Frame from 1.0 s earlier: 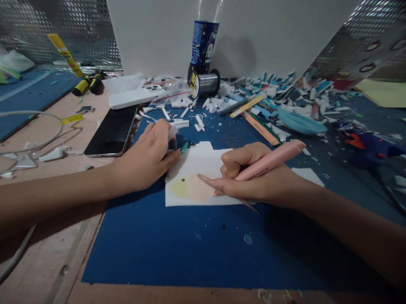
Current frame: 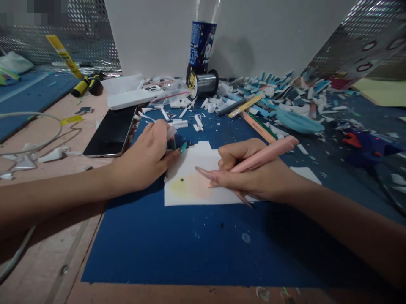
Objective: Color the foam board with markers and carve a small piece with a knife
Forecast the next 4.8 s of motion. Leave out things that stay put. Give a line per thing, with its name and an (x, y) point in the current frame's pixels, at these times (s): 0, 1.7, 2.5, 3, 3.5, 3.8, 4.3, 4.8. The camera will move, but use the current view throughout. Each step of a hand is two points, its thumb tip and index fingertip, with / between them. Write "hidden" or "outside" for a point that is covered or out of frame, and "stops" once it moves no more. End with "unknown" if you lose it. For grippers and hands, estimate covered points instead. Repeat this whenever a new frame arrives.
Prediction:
left hand: (174, 147)/(168, 144) (165, 144)/(164, 143) stops

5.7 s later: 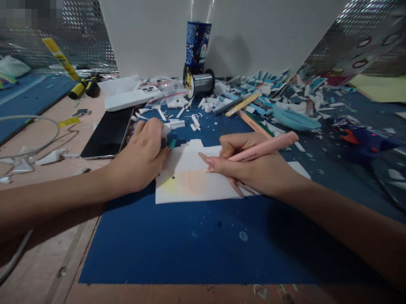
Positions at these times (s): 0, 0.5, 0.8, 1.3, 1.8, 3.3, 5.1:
pink marker: (254, 152) (259, 150) (261, 149) (262, 151) (261, 154) (261, 158) (255, 154)
right hand: (205, 158)/(246, 163) (212, 158)/(250, 161) (216, 158)/(252, 157) (217, 163)/(253, 159) (216, 173)/(254, 168) (214, 172)/(256, 168) (207, 159)/(247, 167)

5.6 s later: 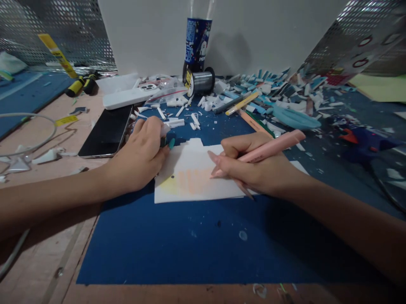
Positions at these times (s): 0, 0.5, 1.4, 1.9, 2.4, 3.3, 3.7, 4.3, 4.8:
right hand: (210, 159)/(250, 166) (212, 156)/(254, 164) (216, 161)/(260, 166) (206, 157)/(251, 163) (209, 157)/(252, 162) (217, 152)/(258, 159) (214, 151)/(255, 162) (212, 153)/(251, 161) (217, 152)/(256, 159)

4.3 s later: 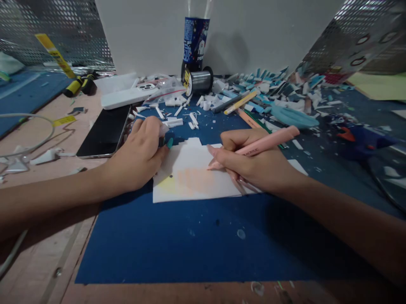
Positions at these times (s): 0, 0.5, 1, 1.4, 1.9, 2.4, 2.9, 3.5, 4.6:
pink marker: (255, 148) (258, 147) (258, 149) (253, 150) (249, 152) (249, 156) (250, 153) (254, 150) (263, 135)
right hand: (210, 152)/(248, 160) (215, 152)/(253, 158) (211, 159)/(254, 159) (204, 158)/(247, 161) (201, 159)/(244, 164) (203, 163)/(245, 165) (203, 162)/(246, 165) (206, 158)/(246, 164) (225, 160)/(227, 142)

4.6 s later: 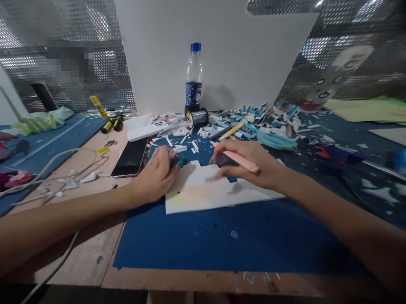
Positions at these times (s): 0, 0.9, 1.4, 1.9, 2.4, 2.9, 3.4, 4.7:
pink marker: (237, 158) (236, 168) (224, 153) (231, 146) (257, 147) (241, 164) (243, 169) (245, 171)
white foam board with fish drawing: (216, 187) (211, 189) (205, 196) (206, 205) (207, 201) (206, 205) stops
translucent marker cap: (173, 155) (178, 160) (178, 165) (172, 164) (183, 169) (185, 174) stops
left hand: (176, 163)/(172, 164) (184, 173)/(181, 167) (184, 178)/(180, 175) (179, 172)/(171, 175) (193, 210)/(190, 171) (187, 222)/(189, 180) (187, 221)/(185, 184) (188, 219)/(186, 185)
right hand: (214, 175)/(217, 163) (246, 189)/(221, 172) (224, 174)/(215, 159) (227, 172)/(223, 139) (246, 126)/(232, 152) (209, 165)/(230, 174) (207, 175)/(236, 180) (210, 176)/(238, 183)

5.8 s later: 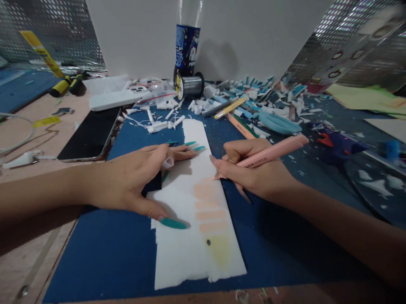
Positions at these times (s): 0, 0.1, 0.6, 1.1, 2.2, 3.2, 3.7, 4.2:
pink marker: (263, 156) (263, 156) (255, 156) (248, 160) (237, 134) (233, 145) (230, 142) (226, 143)
right hand: (214, 162)/(251, 168) (214, 161)/(251, 167) (200, 162)/(240, 170) (198, 165)/(237, 174) (200, 134)/(232, 147) (199, 154)/(231, 157) (195, 147)/(226, 156) (182, 155)/(219, 158)

